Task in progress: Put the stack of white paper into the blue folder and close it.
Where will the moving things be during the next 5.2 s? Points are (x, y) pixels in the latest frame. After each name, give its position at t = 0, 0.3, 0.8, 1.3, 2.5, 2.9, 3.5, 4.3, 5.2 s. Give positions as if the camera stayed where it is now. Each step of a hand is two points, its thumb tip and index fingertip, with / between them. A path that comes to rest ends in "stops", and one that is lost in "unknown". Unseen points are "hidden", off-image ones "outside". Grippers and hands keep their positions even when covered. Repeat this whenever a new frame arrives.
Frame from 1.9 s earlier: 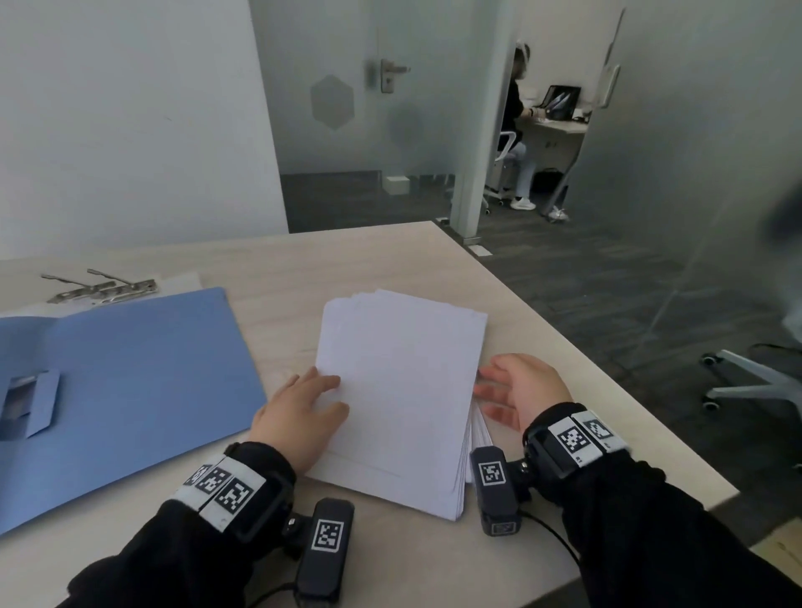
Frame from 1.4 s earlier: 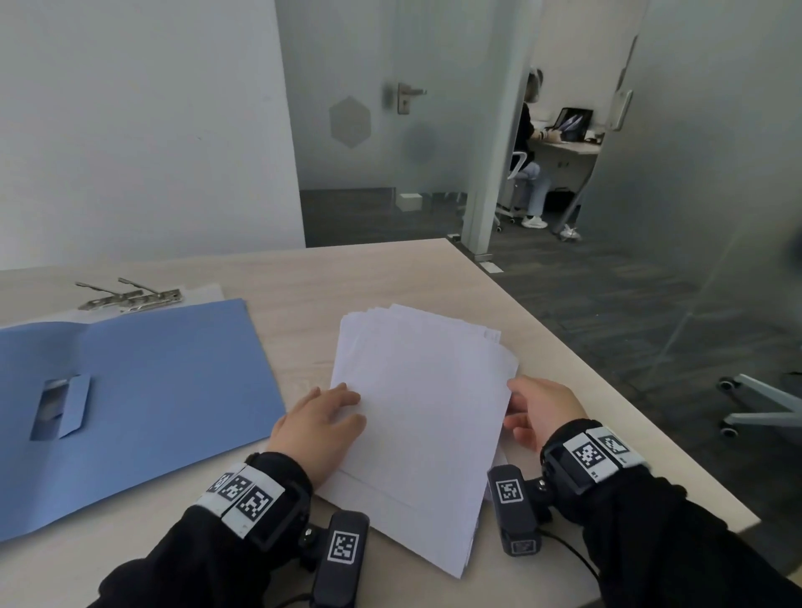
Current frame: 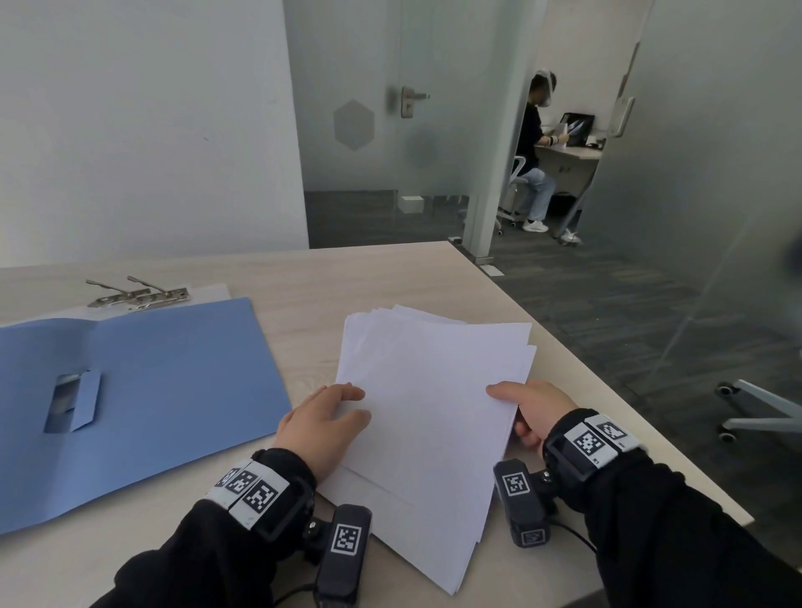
stack of white paper: (426, 432) (431, 422) (438, 376) (482, 388) (453, 334) (287, 332) (157, 373) (135, 379) (162, 433)
blue folder: (119, 399) (119, 399) (119, 399) (119, 399) (119, 399) (119, 399) (119, 399) (3, 379) (184, 350)
left hand: (366, 410)/(370, 396) (346, 393)/(351, 372) (332, 315)/(341, 325) (345, 340)/(333, 334) (369, 367)/(382, 358) (218, 375)/(233, 368) outside outside (35, 443)/(42, 434)
right hand: (490, 390)/(494, 403) (493, 383)/(486, 382) (510, 338)/(496, 334) (543, 340)/(534, 334) (495, 367)/(488, 366) (378, 366)/(359, 372) (227, 368)/(227, 371) (207, 385)/(206, 387) (207, 384)/(206, 385)

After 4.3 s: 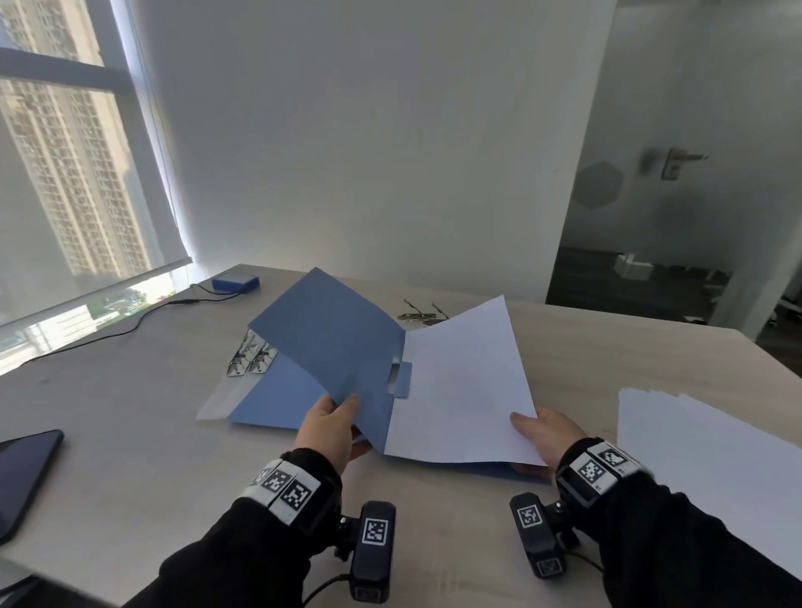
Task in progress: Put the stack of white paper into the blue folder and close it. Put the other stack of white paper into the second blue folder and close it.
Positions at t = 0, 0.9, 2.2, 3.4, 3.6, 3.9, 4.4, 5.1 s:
stack of white paper: (461, 391) (474, 443) hidden hidden hidden hidden hidden hidden
blue folder: (357, 357) (471, 372) (497, 392) (495, 412) (546, 386) (577, 363) (567, 356) (567, 356)
white plastic clip: hidden (376, 356) (375, 375) (399, 395) (460, 378) (510, 354) (511, 338) (511, 338)
left hand: (356, 396)/(364, 385) (402, 415)/(408, 411) (377, 385)/(369, 365) (430, 391)/(430, 380) (462, 405)/(471, 406) (493, 429)/(505, 435) (491, 437)/(507, 444) (655, 506)/(640, 461)
right hand: (509, 415)/(503, 416) (509, 414)/(506, 414) (581, 433)/(567, 414) (607, 455)/(592, 442) (646, 436)/(630, 416) (652, 404)/(642, 393) (653, 389)/(646, 389) outside

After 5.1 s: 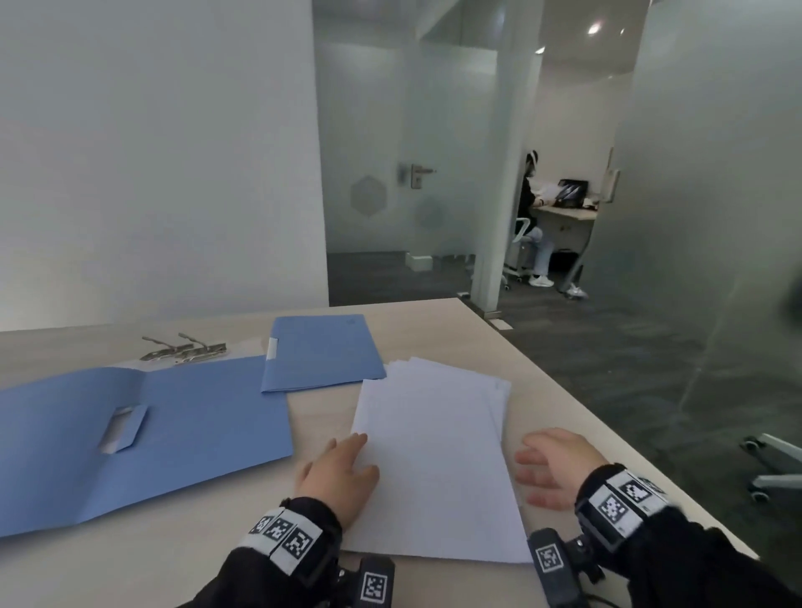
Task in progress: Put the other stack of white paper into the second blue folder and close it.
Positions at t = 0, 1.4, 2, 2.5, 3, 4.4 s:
stack of white paper: (436, 461) (471, 446) (473, 384) (483, 388) (333, 404) (190, 415)
blue folder: (132, 436) (132, 436) (132, 436) (132, 436) (132, 436) (42, 410)
left hand: (368, 459)/(363, 425) (365, 453)/(368, 424) (401, 373)/(409, 365) (409, 416)/(421, 407) (250, 437)/(265, 437) (64, 457)/(89, 462)
right hand: (527, 440)/(521, 438) (527, 425)/(519, 431) (526, 395)/(522, 386) (518, 414)/(511, 412) (399, 429)/(385, 425) (238, 424)/(237, 423)

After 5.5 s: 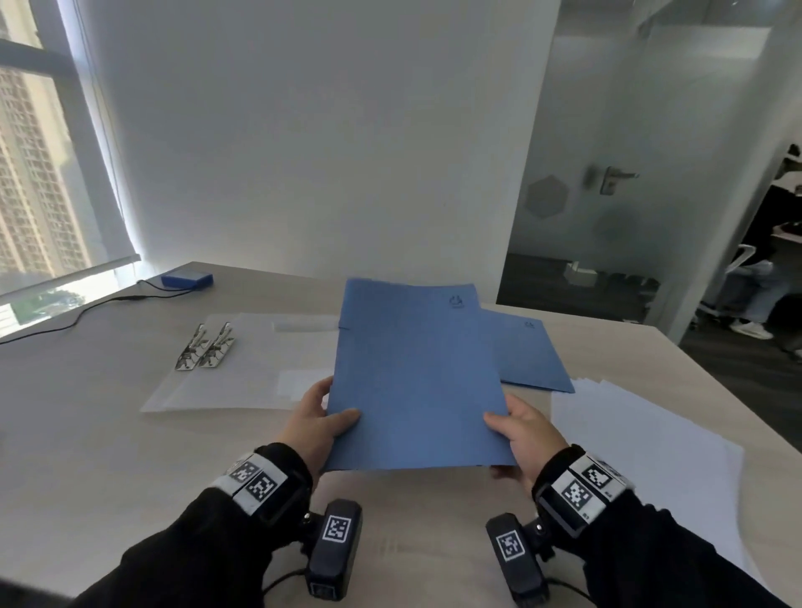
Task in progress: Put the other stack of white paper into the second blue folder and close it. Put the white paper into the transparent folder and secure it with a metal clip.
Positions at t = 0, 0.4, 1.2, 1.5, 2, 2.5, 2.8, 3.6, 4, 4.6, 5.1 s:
stack of white paper: hidden hidden hidden hidden hidden hidden hidden (664, 491) (678, 498) (682, 499) (685, 496)
blue folder: (414, 379) (446, 378) (440, 396) (454, 401) (524, 342) (503, 339) (516, 348) stops
white plastic clip: (305, 326) (327, 367) (358, 423) (365, 408) (462, 332) (453, 330) stops
left hand: (356, 413)/(349, 384) (344, 350)/(334, 346) (358, 372)/(364, 387) (377, 380)/(385, 375) (440, 391)/(450, 396) (435, 412)/(450, 418) (467, 424)/(481, 425) (603, 498)/(590, 452) (600, 496)/(589, 455) (605, 501)/(602, 465) (602, 497)/(595, 462)
right hand: (486, 418)/(472, 400) (531, 413)/(514, 388) (527, 426)/(509, 399) (547, 433)/(530, 419) (585, 377)/(576, 368) (559, 349)/(555, 361) (632, 399)/(625, 399) (791, 534)/(778, 535) (785, 525)/(763, 544) (754, 530)/(751, 539) (769, 537)/(766, 545)

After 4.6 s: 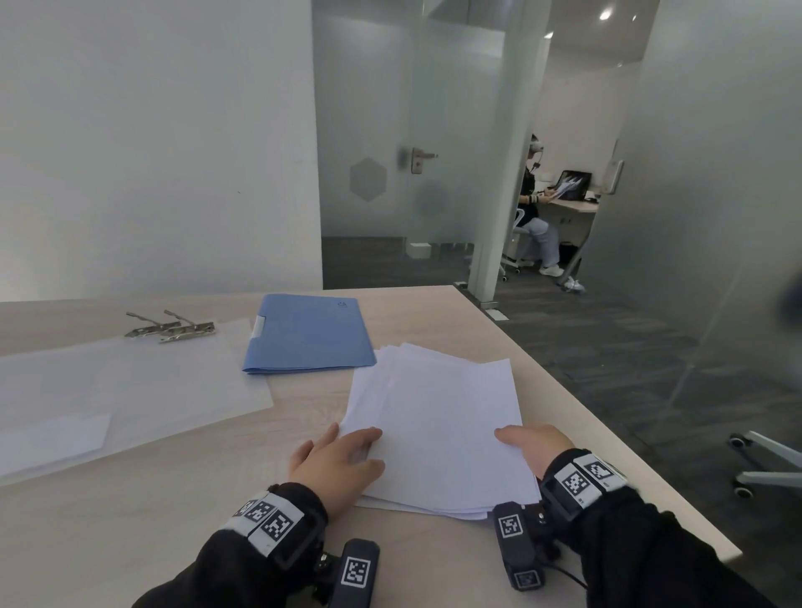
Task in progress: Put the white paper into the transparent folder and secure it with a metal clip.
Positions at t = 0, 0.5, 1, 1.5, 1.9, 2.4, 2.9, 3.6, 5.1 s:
stack of white paper: (445, 432) (447, 429) (466, 391) (465, 372) (409, 356) (311, 376) (201, 368) outside outside
transparent folder with metal clip: (119, 399) (119, 399) (119, 399) (119, 399) (119, 399) (11, 419) (38, 490) (123, 425) (103, 463)
left hand: (379, 460)/(383, 426) (378, 457)/(378, 424) (360, 430)/(363, 409) (388, 387)/(408, 384) (343, 390)/(361, 385) (97, 449)/(93, 436) (94, 563)/(129, 521) outside outside
right hand: (497, 437)/(497, 445) (505, 440)/(505, 446) (520, 414)/(513, 420) (507, 425)/(500, 411) (483, 425)/(470, 419) (377, 408)/(360, 405) (264, 404)/(250, 407) (62, 480)/(31, 487) (80, 486)/(53, 486)

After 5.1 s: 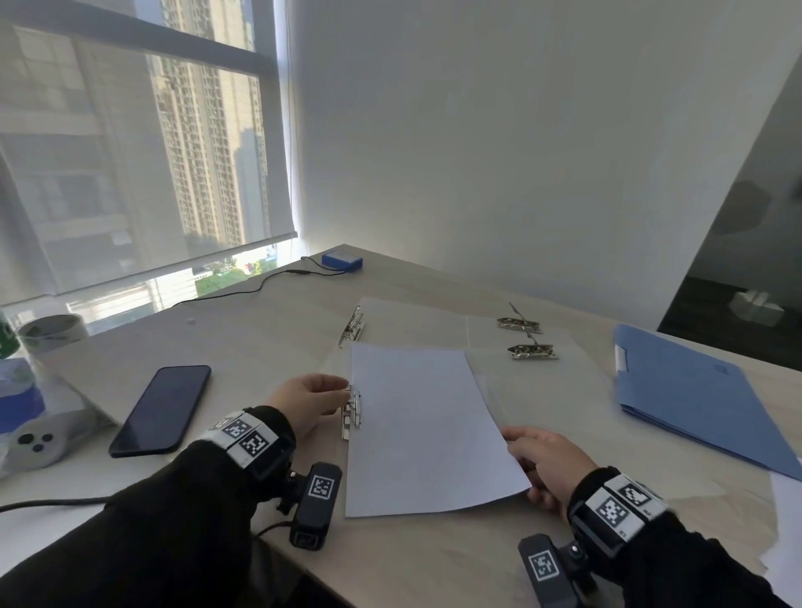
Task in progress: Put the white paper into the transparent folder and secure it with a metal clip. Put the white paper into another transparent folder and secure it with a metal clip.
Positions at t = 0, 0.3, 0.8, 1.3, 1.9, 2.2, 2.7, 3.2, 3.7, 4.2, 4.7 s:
stack of white paper: (424, 429) (427, 432) (416, 438) (603, 464) stops
left hand: (347, 394)/(348, 383) (351, 423)/(350, 406) (344, 404)/(338, 384) (518, 459)/(533, 464) outside outside outside outside outside outside outside
right hand: (510, 449)/(491, 437) (511, 445)/(495, 436) (495, 451)/(483, 442) (585, 471)/(570, 473) outside outside outside outside outside outside outside

